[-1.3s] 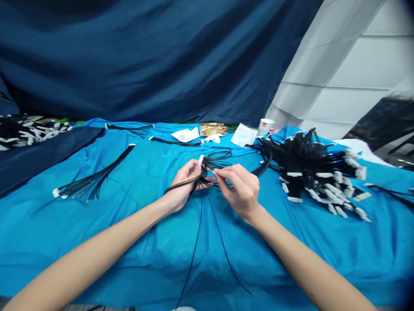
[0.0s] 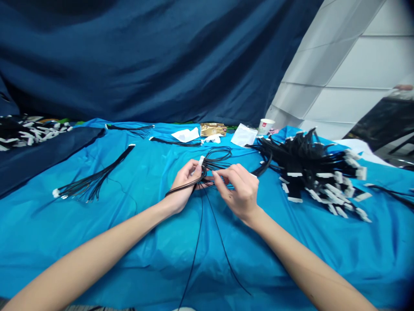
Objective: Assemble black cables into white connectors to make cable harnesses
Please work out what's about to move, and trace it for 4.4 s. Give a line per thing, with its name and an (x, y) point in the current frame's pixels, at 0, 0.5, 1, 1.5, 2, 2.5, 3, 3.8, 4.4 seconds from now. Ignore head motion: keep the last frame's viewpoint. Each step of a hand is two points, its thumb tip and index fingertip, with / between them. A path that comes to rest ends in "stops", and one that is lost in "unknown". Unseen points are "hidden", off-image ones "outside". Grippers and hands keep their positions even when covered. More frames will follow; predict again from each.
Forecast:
black cable harness with white connectors: (210, 170) (211, 170) (198, 162) (198, 161) (199, 161) (202, 164) (201, 163) (200, 163) (206, 167)
left hand: (205, 165)/(206, 170) (206, 168)/(207, 173) (190, 158)/(190, 159) (187, 156)/(188, 156) (188, 159)/(189, 158) (191, 160)/(192, 159) (191, 160)/(192, 159) (190, 160)/(190, 159) (199, 166)/(199, 164)
right hand: (215, 176)/(216, 178) (215, 175)/(215, 178) (211, 181)/(208, 177) (216, 173)/(215, 172) (205, 187)/(199, 185) (200, 199)/(189, 195) (204, 202)/(187, 195) (214, 173)/(207, 172) (219, 175)/(213, 172)

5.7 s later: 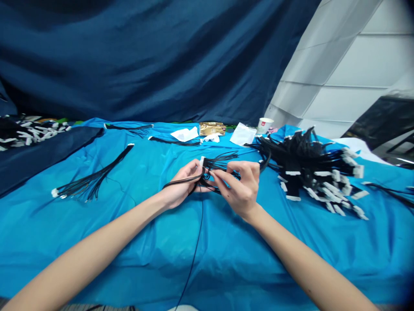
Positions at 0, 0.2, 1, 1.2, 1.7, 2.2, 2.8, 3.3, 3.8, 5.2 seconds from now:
black cable harness with white connectors: (208, 172) (208, 172) (198, 162) (201, 165) (203, 167) (204, 167) (206, 168) (205, 176) (222, 171) (216, 176)
left hand: (206, 167)/(208, 171) (207, 168)/(210, 172) (192, 162)/(188, 163) (194, 162)/(191, 164) (199, 162)/(197, 166) (199, 162)/(199, 166) (201, 164)/(201, 169) (202, 166)/(204, 167) (208, 183)/(213, 164) (203, 178)/(199, 180)
right hand: (215, 174)/(215, 173) (215, 175)/(214, 174) (205, 181)/(198, 180) (238, 151)/(233, 149) (214, 171)/(212, 175) (213, 172)/(213, 177) (212, 174)/(210, 178) (208, 174)/(209, 169) (240, 147)/(234, 149) (235, 153)/(237, 171)

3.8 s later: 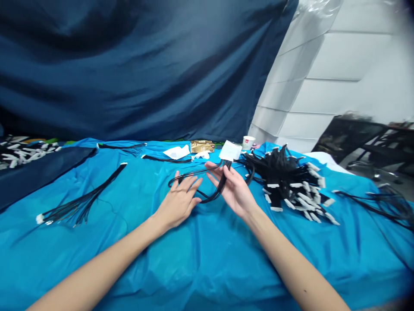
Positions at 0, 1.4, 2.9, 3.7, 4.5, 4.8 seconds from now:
black cable harness with white connectors: (212, 188) (207, 193) (287, 131) hidden hidden hidden
black cable harness with white connectors: (84, 200) (84, 200) (84, 200) (73, 204) (22, 138) (135, 210)
left hand: (200, 199)/(204, 182) (196, 195)/(192, 197) (181, 181)/(186, 176) (122, 178)/(119, 175) (65, 139)/(58, 136) (166, 170)/(167, 164)
right hand: (225, 167)/(220, 169) (222, 172)/(225, 188) (294, 134)/(288, 128) (212, 178)/(209, 180) (194, 188)/(188, 184) (196, 173)/(189, 178)

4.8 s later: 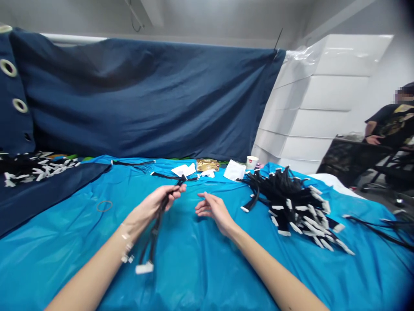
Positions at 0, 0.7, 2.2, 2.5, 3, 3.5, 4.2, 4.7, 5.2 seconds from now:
black cable harness with white connectors: (157, 223) (200, 251) (193, 240) (193, 235) (178, 210) (179, 209) (181, 210) stops
left hand: (177, 187)/(178, 182) (195, 197)/(195, 202) (183, 190)/(183, 196) (192, 194)/(191, 200) (171, 187)/(173, 186) (177, 186)/(175, 188) (177, 187)/(176, 187) (182, 187)/(176, 188) (183, 186)/(174, 188)
right hand: (204, 191)/(196, 195) (197, 203)/(196, 201) (194, 215)/(196, 223) (193, 210)/(195, 216) (201, 204)/(196, 214) (201, 216)/(200, 209) (206, 209)/(213, 209) (191, 212)/(200, 214) (180, 211)/(197, 212)

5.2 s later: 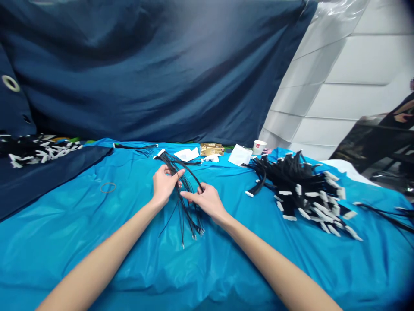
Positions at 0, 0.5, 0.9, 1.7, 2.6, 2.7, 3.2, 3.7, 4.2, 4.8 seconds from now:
black cable harness with white connectors: (184, 192) (187, 189) (189, 187) (186, 187) (192, 195) (193, 195) (193, 197) (191, 192) (188, 188) (188, 181)
left hand: (185, 169)/(176, 171) (188, 170)/(178, 170) (192, 174)/(183, 167) (184, 170)/(186, 165) (187, 173)/(188, 175) (190, 173)/(188, 176) (186, 173)/(179, 173) (186, 178)/(185, 171) (187, 172)/(186, 172) (172, 167)/(177, 161)
right hand: (182, 194)/(199, 196) (184, 190)/(198, 195) (191, 193)/(201, 196) (203, 184)/(210, 183) (199, 190)/(197, 188) (197, 191)/(196, 190) (196, 192)/(197, 190) (200, 191)/(199, 189) (199, 194)/(200, 200) (219, 178)/(221, 185)

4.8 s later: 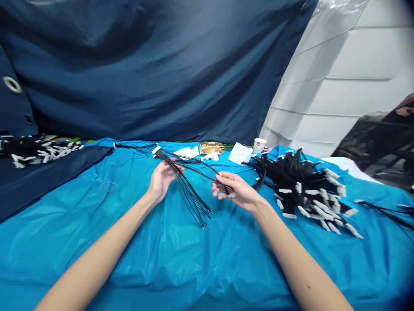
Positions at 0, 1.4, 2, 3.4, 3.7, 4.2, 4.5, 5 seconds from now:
black cable harness with white connectors: (186, 180) (194, 195) (192, 193) (199, 224) (200, 223) (199, 219) (196, 227) (194, 222)
left hand: (171, 166)/(176, 159) (193, 178)/(199, 178) (188, 172)/(192, 174) (216, 200)/(213, 199) (213, 203)/(206, 194) (202, 181)/(213, 184) (236, 190)/(249, 181) (229, 181)/(215, 193)
right hand: (217, 176)/(219, 183) (278, 147)/(263, 144) (253, 162)/(236, 159) (208, 177)/(201, 179) (211, 174)/(206, 177) (212, 174)/(206, 177) (209, 176)/(205, 174) (205, 181)/(200, 180)

